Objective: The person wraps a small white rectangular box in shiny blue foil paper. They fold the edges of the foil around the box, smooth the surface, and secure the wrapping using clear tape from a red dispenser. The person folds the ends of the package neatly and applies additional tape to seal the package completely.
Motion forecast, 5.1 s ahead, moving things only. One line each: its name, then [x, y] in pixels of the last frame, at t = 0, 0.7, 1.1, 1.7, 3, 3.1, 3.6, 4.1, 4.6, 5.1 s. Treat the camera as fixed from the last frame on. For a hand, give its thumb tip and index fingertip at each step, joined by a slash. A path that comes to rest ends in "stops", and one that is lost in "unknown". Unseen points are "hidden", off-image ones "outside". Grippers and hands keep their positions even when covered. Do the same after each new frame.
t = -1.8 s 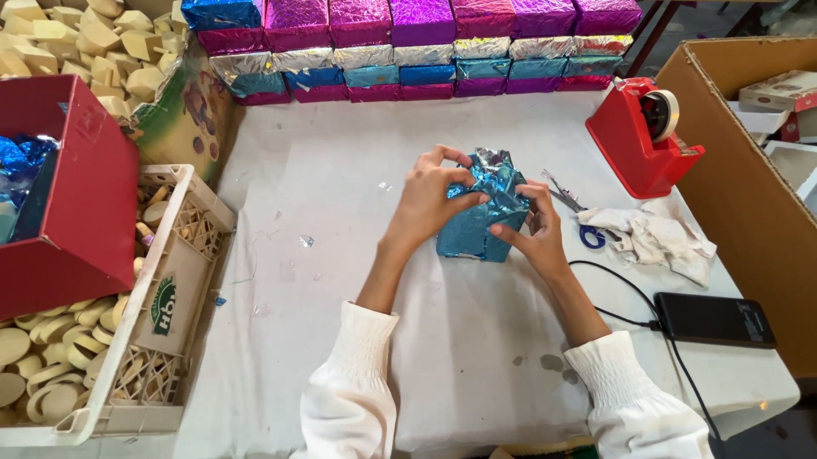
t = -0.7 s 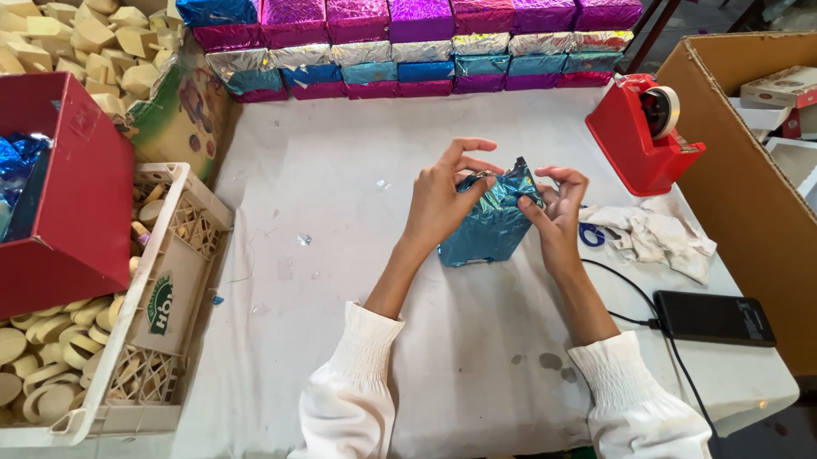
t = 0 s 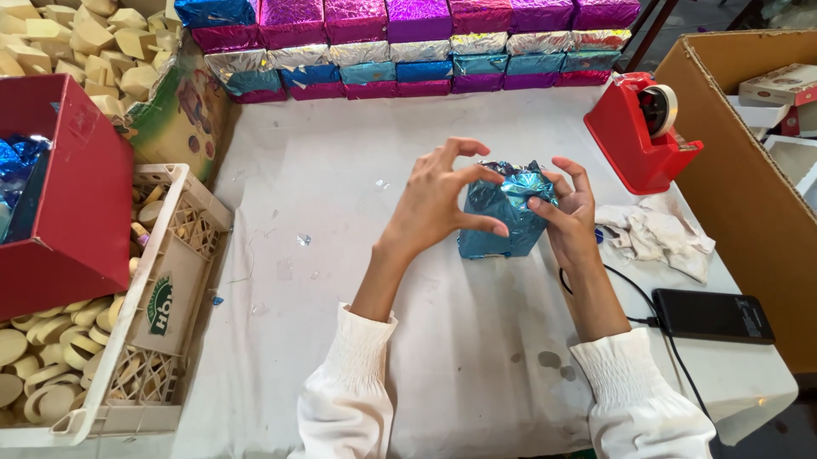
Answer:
left hand: [507, 226]/[496, 185] [511, 202]/[500, 186] [476, 188]/[449, 179] [488, 203]/[483, 192] [493, 193]/[493, 186] [492, 191]/[492, 186] [505, 196]/[503, 187] [502, 190]/[497, 189] [506, 205]/[504, 187] [507, 204]/[509, 184]
right hand: [531, 205]/[556, 161] [526, 211]/[537, 197] [531, 204]/[539, 195] [539, 203]/[528, 203] [534, 206]/[530, 193] [534, 205]/[529, 195] [531, 200]/[535, 189] [529, 204]/[527, 195] stops

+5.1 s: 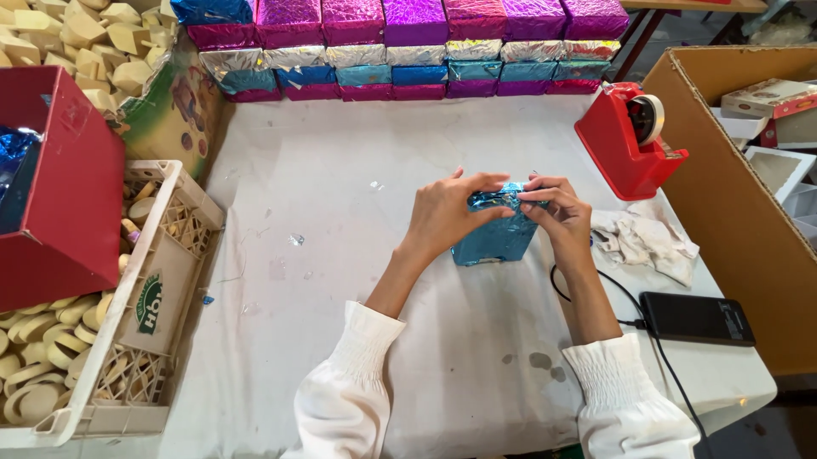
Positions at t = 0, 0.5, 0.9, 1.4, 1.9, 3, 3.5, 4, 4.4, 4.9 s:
left hand: [507, 205]/[508, 185] [503, 192]/[505, 191] [503, 195]/[502, 193] [510, 205]/[510, 193] [497, 200]/[503, 193] [501, 199]/[498, 190] [500, 203]/[502, 193] [506, 211]/[493, 203] [494, 205]/[491, 175] [486, 178]/[485, 171]
right hand: [523, 208]/[522, 197] [519, 205]/[524, 179] [522, 204]/[519, 195] [520, 205]/[518, 193] [518, 200]/[517, 189] [516, 202]/[521, 183] [517, 204]/[516, 191] [515, 207]/[512, 195] [525, 205]/[560, 162] [520, 202]/[538, 169]

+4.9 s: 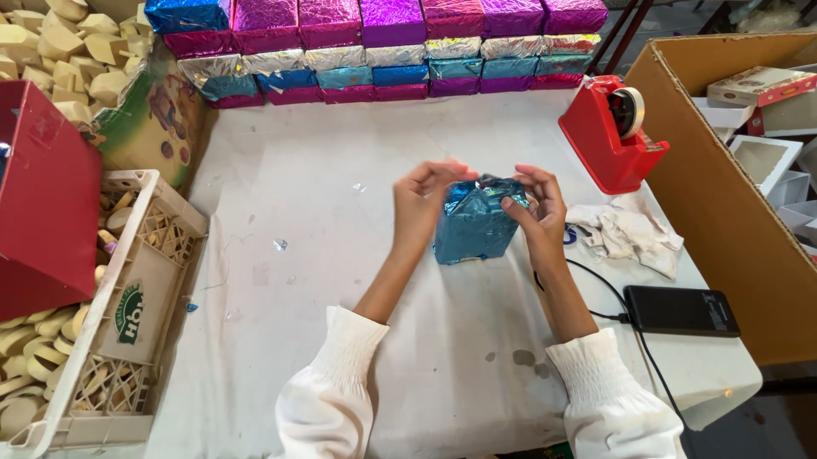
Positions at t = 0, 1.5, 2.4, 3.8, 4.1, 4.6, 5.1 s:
left hand: [467, 179]/[466, 172] [458, 195]/[418, 140] [465, 202]/[466, 187] [473, 219]/[474, 209] [474, 222]/[475, 211] [476, 223]/[480, 206] [490, 205]/[456, 165]
right hand: [502, 202]/[519, 168] [504, 202]/[516, 172] [509, 208]/[518, 168] [509, 215]/[502, 199] [508, 223]/[502, 203] [503, 214]/[500, 203] [502, 214]/[503, 207]

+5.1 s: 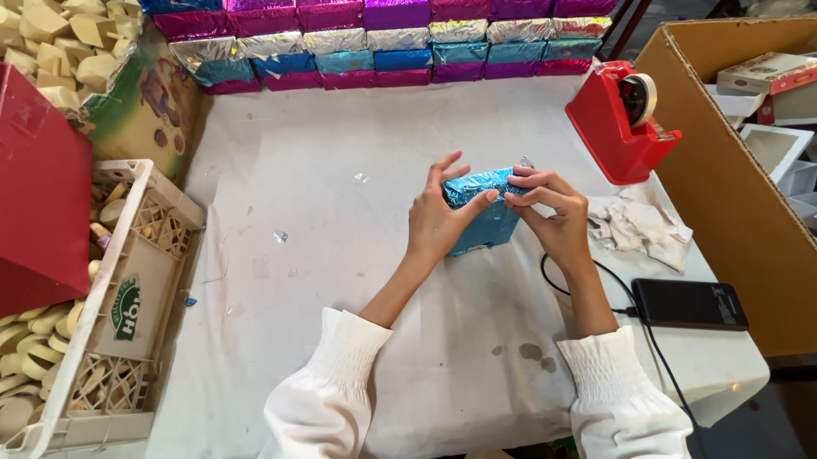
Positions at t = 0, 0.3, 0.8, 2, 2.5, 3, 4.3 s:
box wrapped in blue foil: [484, 213] [483, 212] [483, 214] [487, 216] [488, 215] [485, 209] [468, 205]
crumpled white cloth: [640, 227] [640, 227] [640, 227] [640, 227] [640, 227] [640, 227] [659, 227]
left hand: [494, 194]/[458, 152] [494, 204]/[454, 163] [498, 222]/[476, 164] [492, 201]/[487, 178] [502, 228]/[477, 155] [482, 197]/[453, 145] [460, 187]/[438, 132]
right hand: [506, 203]/[507, 197] [508, 205]/[512, 200] [509, 212]/[519, 209] [542, 202]/[543, 151] [531, 183]/[553, 164] [543, 207]/[556, 184] [591, 211]/[585, 190]

